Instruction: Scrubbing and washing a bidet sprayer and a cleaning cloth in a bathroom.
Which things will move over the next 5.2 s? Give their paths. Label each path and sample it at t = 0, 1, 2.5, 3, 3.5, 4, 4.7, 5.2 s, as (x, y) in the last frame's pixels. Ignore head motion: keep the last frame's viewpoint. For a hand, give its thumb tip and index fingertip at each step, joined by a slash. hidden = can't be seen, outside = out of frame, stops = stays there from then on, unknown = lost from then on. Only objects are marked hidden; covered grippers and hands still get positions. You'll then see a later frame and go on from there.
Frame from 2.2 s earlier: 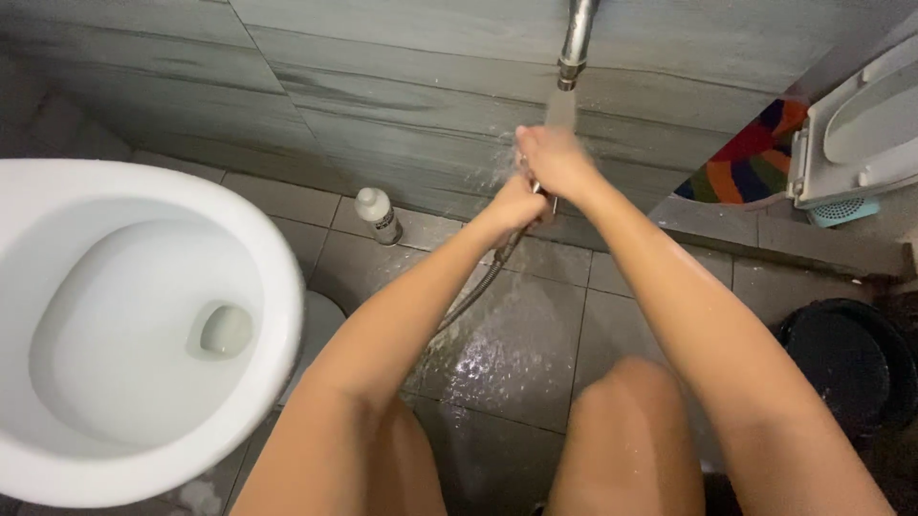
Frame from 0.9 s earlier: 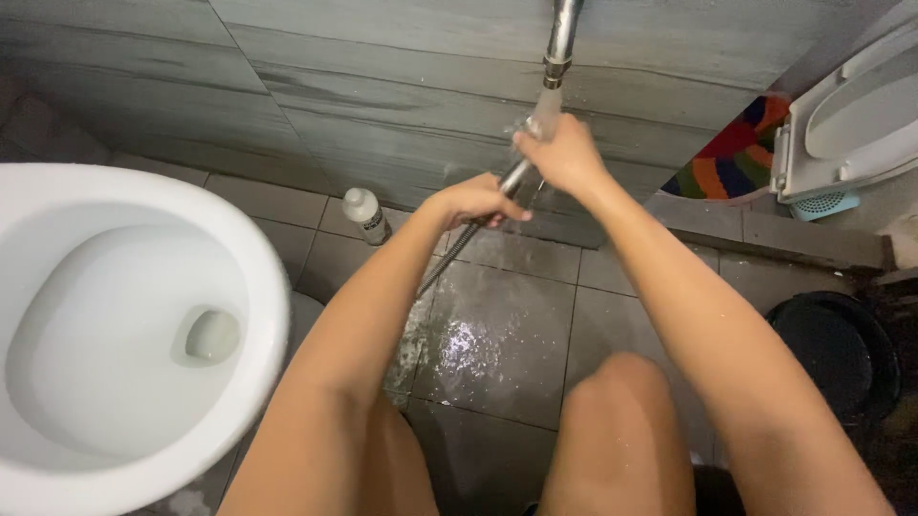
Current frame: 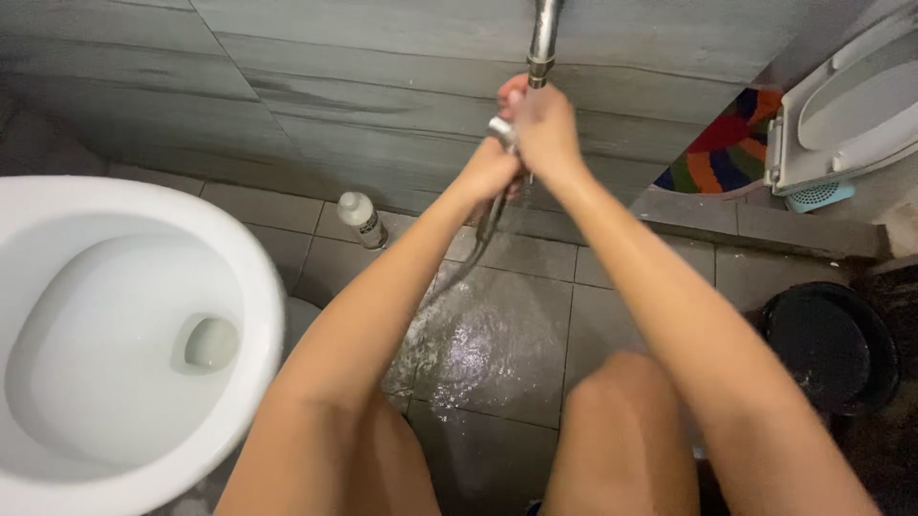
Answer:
chrome bidet sprayer with hose: (511, 146) (572, 125) (555, 137) (530, 143) (510, 161) (496, 158) (485, 171) (484, 169)
left hand: (532, 159)/(527, 155) (497, 205)/(524, 170) (524, 186)/(521, 177) (507, 221)/(493, 208) (516, 192)/(514, 176) (506, 186)/(502, 180) (481, 194)/(478, 168) (468, 198)/(473, 162)
right hand: (515, 91)/(505, 94) (530, 128)/(543, 128) (558, 88)/(557, 110) (532, 100)/(532, 113) (527, 118)/(503, 147) (515, 164)/(517, 153) (506, 205)/(503, 168) (504, 207)/(508, 148)

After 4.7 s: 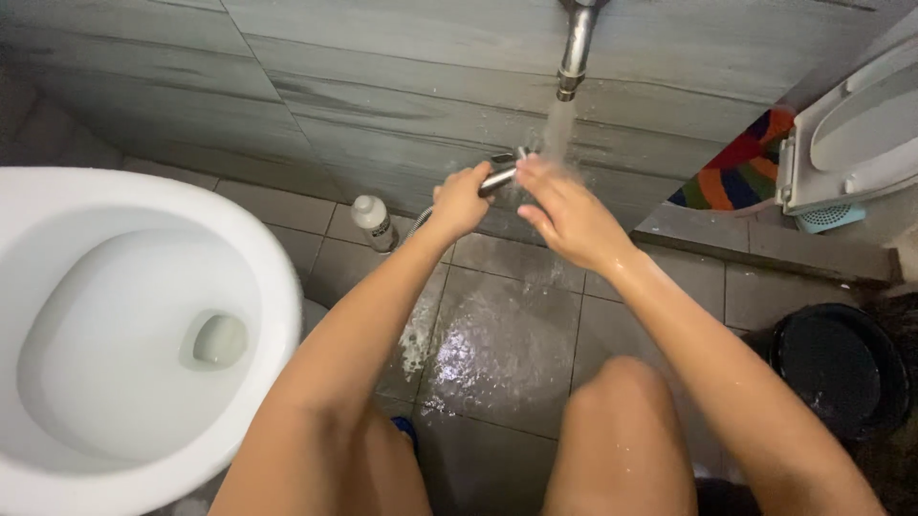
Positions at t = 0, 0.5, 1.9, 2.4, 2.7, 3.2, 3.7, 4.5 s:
chrome bidet sprayer with hose: (499, 178) (499, 176) (516, 176) (528, 154) (528, 157) (528, 216) (534, 201) (529, 192)
left hand: (493, 201)/(492, 174) (481, 204)/(487, 168) (521, 220)/(514, 212) (541, 176)/(538, 145) (549, 165)/(541, 137) (510, 280)/(513, 278) (549, 219)/(559, 203) (536, 174)/(541, 193)
right hand: (520, 212)/(518, 175) (518, 214)/(524, 155) (527, 183)/(532, 140) (513, 133)/(531, 148) (518, 124)/(532, 147) (512, 160)/(522, 164) (531, 166)/(540, 166) (527, 143)/(521, 172)

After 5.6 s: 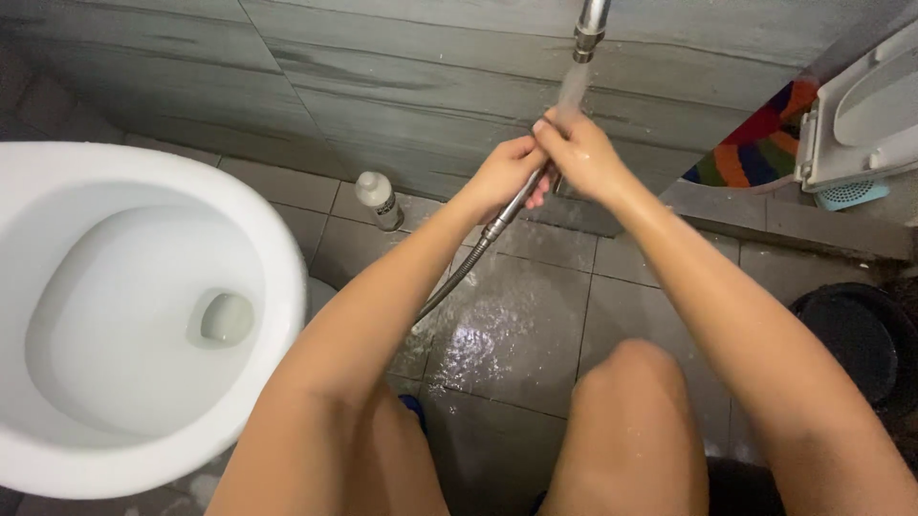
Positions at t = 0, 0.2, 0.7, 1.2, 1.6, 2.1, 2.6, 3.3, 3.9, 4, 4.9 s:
chrome bidet sprayer with hose: (531, 182) (539, 170) (568, 144) (571, 156) (587, 135) (530, 177) (536, 169) (536, 184) (610, 95) (612, 117) (598, 162)
left hand: (546, 144)/(550, 167) (567, 167)/(557, 154) (574, 159)/(564, 125) (532, 196)/(537, 186) (596, 166)/(583, 148) (542, 148)/(551, 163) (535, 139)/(543, 188) (545, 195)/(537, 182) (658, 86)/(629, 79) (650, 116)/(605, 127) (705, 33)/(661, 102)
right hand: (535, 127)/(539, 144) (539, 137)/(548, 146) (564, 113)/(576, 111) (586, 109)/(600, 111) (589, 102)/(602, 90) (525, 141)/(532, 122) (555, 112)/(559, 120) (574, 106)/(561, 121) outside outside (675, 125)/(617, 111)

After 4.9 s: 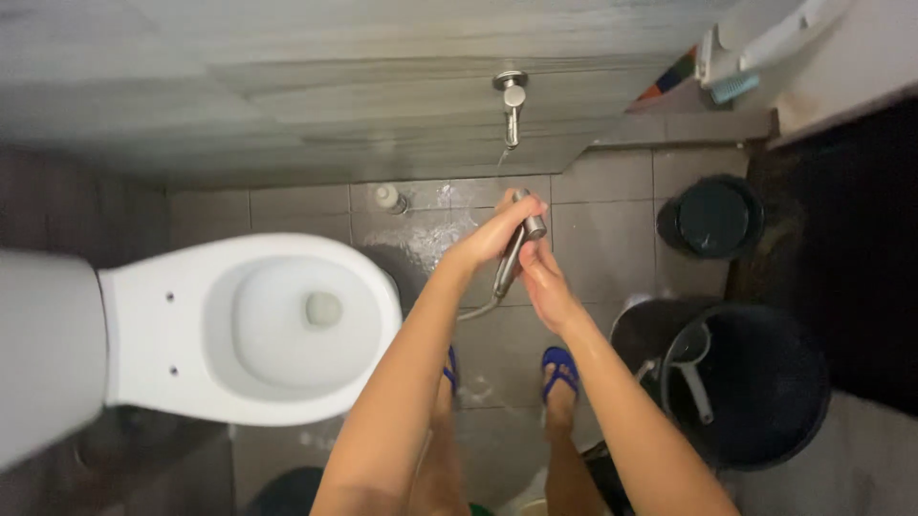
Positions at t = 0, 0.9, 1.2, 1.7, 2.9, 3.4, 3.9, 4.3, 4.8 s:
chrome bidet sprayer with hose: (516, 244) (523, 218) (525, 210) (519, 211) (526, 190) (527, 201) (476, 339) outside outside
left hand: (539, 201)/(536, 205) (513, 99)/(527, 109) (504, 133)/(510, 140) (515, 120)/(509, 61) (523, 95)/(523, 67) (515, 128)/(526, 91) (458, 305)/(454, 298) (334, 511)/(318, 493) outside/(328, 509)
right hand: (532, 243)/(520, 215) (531, 207)/(518, 207) (538, 197)/(522, 196) (528, 198)/(515, 199) (541, 172)/(524, 173) (541, 182)/(525, 185) (474, 319)/(459, 323) outside outside

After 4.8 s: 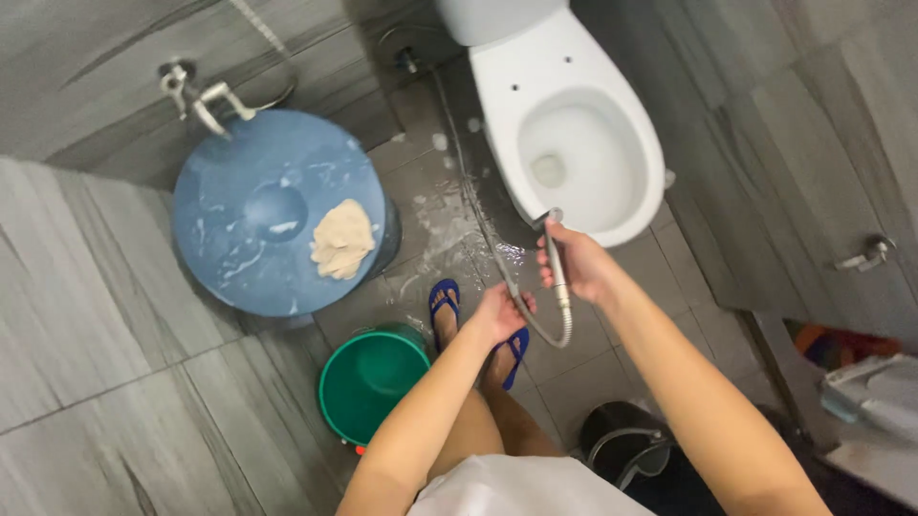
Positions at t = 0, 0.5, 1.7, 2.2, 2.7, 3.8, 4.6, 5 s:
chrome bidet sprayer with hose: (555, 258) (515, 240) (492, 190) (496, 187) (493, 190) (494, 190) (500, 190) (504, 186)
left hand: (508, 282)/(522, 290) (494, 248)/(501, 247) (453, 201)/(474, 198) (496, 186)/(514, 184) (520, 233)/(526, 250) (481, 199)/(489, 202) (462, 210)/(466, 208) (452, 209)/(452, 207)
right hand: (550, 219)/(544, 246) (492, 216)/(500, 238) (478, 166)/(474, 192) (485, 160)/(473, 187) (480, 162)/(471, 188) (477, 175)/(493, 197) (503, 164)/(495, 193) (509, 163)/(499, 191)

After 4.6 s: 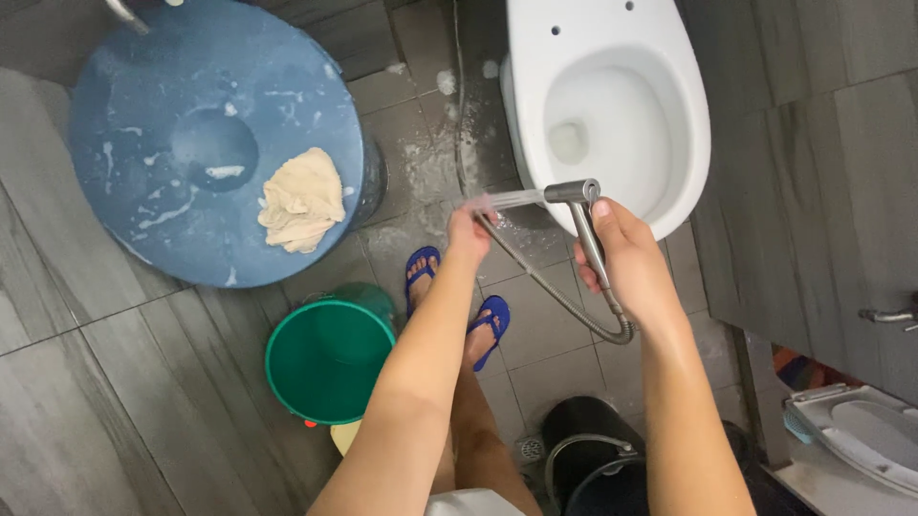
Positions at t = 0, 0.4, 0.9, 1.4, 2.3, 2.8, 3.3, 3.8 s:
chrome bidet sprayer with hose: (585, 232) (595, 231) (592, 227) (582, 224) (569, 145) (547, 196) (549, 225) (576, 230)
left hand: (475, 200)/(481, 198) (466, 199)/(466, 197) (449, 181)/(463, 185) (453, 200)/(461, 210) (441, 238)/(447, 242) (441, 232)/(447, 235) (441, 217)/(452, 212) (498, 214)/(516, 212)
right hand: (600, 198)/(574, 233) (613, 201)/(583, 233) (614, 203)/(579, 223) (603, 204)/(571, 198) (588, 127)/(559, 125) (561, 173)/(535, 179) (549, 192)/(541, 225) (576, 196)/(560, 229)

